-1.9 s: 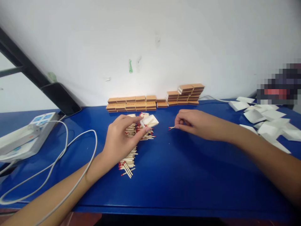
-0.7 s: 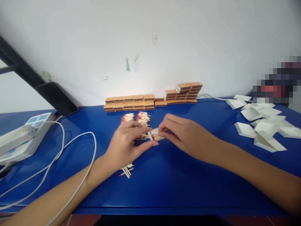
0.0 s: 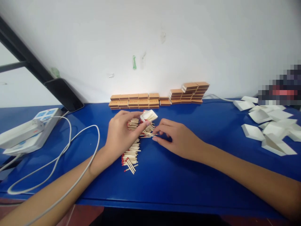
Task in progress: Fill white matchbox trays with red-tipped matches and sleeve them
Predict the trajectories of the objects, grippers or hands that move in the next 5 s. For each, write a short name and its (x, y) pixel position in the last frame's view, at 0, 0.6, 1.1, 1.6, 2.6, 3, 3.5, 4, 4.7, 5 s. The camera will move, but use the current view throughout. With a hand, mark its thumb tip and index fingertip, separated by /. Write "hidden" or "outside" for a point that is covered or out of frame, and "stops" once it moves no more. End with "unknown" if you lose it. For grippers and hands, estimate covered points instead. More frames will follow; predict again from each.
white matchbox tray: (149, 116) (150, 116) (150, 116) (149, 116) (151, 118) (151, 119) (151, 120) (151, 121) stops
left hand: (149, 121)/(144, 114) (149, 121)/(144, 114) (149, 122)/(145, 114) (149, 121)/(144, 114) (149, 124)/(145, 116) (149, 124)/(146, 116) (150, 124)/(146, 117) (152, 126)/(147, 119) stops
right hand: (156, 136)/(156, 137) (155, 137)/(156, 140) (152, 141)/(152, 143) (156, 139)/(157, 142) (155, 137)/(155, 138) (153, 136)/(154, 137) (164, 132)/(166, 136) (168, 133)/(171, 136) (165, 137)/(168, 138) (166, 136)/(169, 138)

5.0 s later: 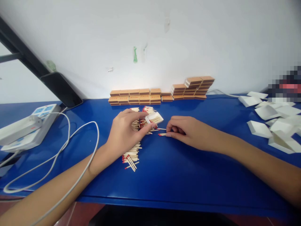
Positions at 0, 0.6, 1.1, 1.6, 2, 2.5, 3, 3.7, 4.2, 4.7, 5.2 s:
white matchbox tray: (155, 119) (154, 119) (161, 127) (150, 113) (151, 113) (150, 114) (151, 114) (155, 120) (159, 123) (151, 114) (152, 115)
few red-tipped matches: (163, 134) (163, 131) (162, 126) hidden hidden hidden hidden hidden hidden hidden hidden
few red-tipped matches: hidden hidden hidden hidden hidden (163, 132) (166, 136) (166, 124) (162, 125) hidden hidden
left hand: (155, 124)/(150, 116) (154, 124)/(149, 117) (162, 135)/(157, 121) (151, 119)/(146, 111) (151, 118)/(146, 111) (150, 119)/(145, 112) (152, 120)/(146, 113) (156, 127)/(150, 117) (160, 131)/(154, 119) (152, 119)/(146, 112) (152, 121)/(147, 113)
right hand: (168, 133)/(171, 136) (170, 128)/(174, 131) (169, 124)/(169, 125) (162, 129)/(161, 130) (152, 132)/(154, 133) (169, 129)/(172, 132) (170, 133)/(173, 135) (170, 124)/(173, 127) (171, 122)/(169, 124) (162, 129)/(163, 130) (158, 133)/(160, 135)

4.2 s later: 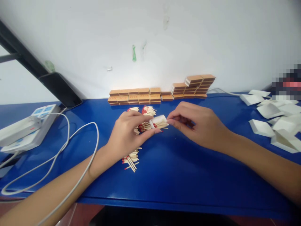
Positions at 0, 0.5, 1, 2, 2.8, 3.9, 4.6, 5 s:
white matchbox tray: (159, 122) (151, 113) (152, 115) (162, 126) (154, 117) (155, 119) (154, 118) (155, 116)
few red-tipped matches: hidden hidden (151, 135) (162, 126) hidden hidden hidden hidden
left hand: (160, 130)/(153, 118) (151, 119)/(146, 112) (152, 120)/(146, 112) (162, 136)/(157, 121) (153, 122)/(149, 114) (155, 122)/(150, 114) (154, 122)/(149, 115) (153, 121)/(148, 112)
right hand: (171, 121)/(169, 123) (162, 129)/(163, 129) (158, 133)/(160, 134) (167, 124)/(168, 126) (159, 142)/(153, 144) (162, 136)/(154, 131) (162, 141)/(155, 140) (174, 132)/(183, 132)

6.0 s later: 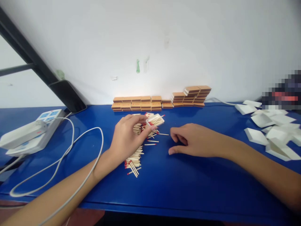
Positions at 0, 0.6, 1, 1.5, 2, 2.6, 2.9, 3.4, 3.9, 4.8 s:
white matchbox tray: (156, 121) (153, 120) (166, 142) (168, 152) stops
orange matchbox: (166, 102) (166, 102) (166, 102) (166, 102) (163, 99) (173, 104) (180, 116) (177, 118) (169, 115) (182, 128)
orange matchbox: (167, 105) (167, 105) (167, 105) (167, 105) (164, 104) (175, 109) (179, 123) (180, 128) (174, 125) (166, 119)
left hand: (154, 127)/(148, 120) (152, 125)/(146, 118) (166, 150)/(163, 136) (167, 161)/(164, 147) (165, 154)/(164, 143) (163, 147)/(164, 138) (162, 144)/(164, 136) (161, 143)/(163, 135) (157, 132)/(155, 117) (155, 132)/(158, 125)
right hand: (168, 150)/(178, 143) (159, 108)/(161, 105) (156, 106)/(158, 106) (169, 105)/(171, 103) (166, 104)/(169, 103) (177, 111)/(178, 107) (181, 124)/(184, 116) (180, 121)/(179, 120) (172, 127)/(166, 126) (178, 129)/(181, 127)

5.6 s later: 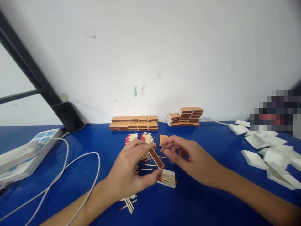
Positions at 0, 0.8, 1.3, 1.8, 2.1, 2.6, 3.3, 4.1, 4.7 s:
orange matchbox: (156, 158) (156, 122) (153, 120) stops
orange matchbox: (164, 139) (164, 139) (164, 139) (162, 141) (165, 142) (162, 143) (158, 154) (160, 150) (156, 148)
left hand: (160, 168)/(160, 144) (146, 147)/(145, 133) (144, 147)/(145, 137) (145, 150)/(147, 141) (146, 150)/(148, 141) (148, 151)/(152, 143) (156, 164)/(156, 147) (155, 159)/(153, 143) (151, 155)/(150, 143)
right hand: (164, 153)/(161, 146) (157, 127)/(154, 121) (152, 125)/(153, 122) (177, 144)/(161, 141) (173, 146)/(163, 140) (165, 146)/(166, 144) (163, 162)/(160, 149) (163, 149)/(166, 156) (162, 155)/(155, 142)

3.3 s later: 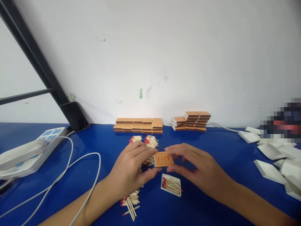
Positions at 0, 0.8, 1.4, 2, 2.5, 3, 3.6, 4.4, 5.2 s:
orange matchbox: (164, 159) (166, 154) (161, 152) (137, 131) (139, 157) (142, 142) (148, 125) stops
left hand: (161, 169)/(161, 151) (160, 164)/(159, 147) (155, 159)/(155, 146) (137, 134)/(136, 128) (143, 139)/(144, 134) (142, 138)/(142, 132) (132, 130)/(133, 127) (138, 138)/(141, 137) (150, 151)/(153, 143)
right hand: (169, 167)/(166, 153) (169, 154)/(171, 161) (167, 159)/(160, 146) (137, 136)/(140, 125) (140, 168)/(136, 138) (147, 141)/(146, 133) (147, 127)/(147, 125) unknown

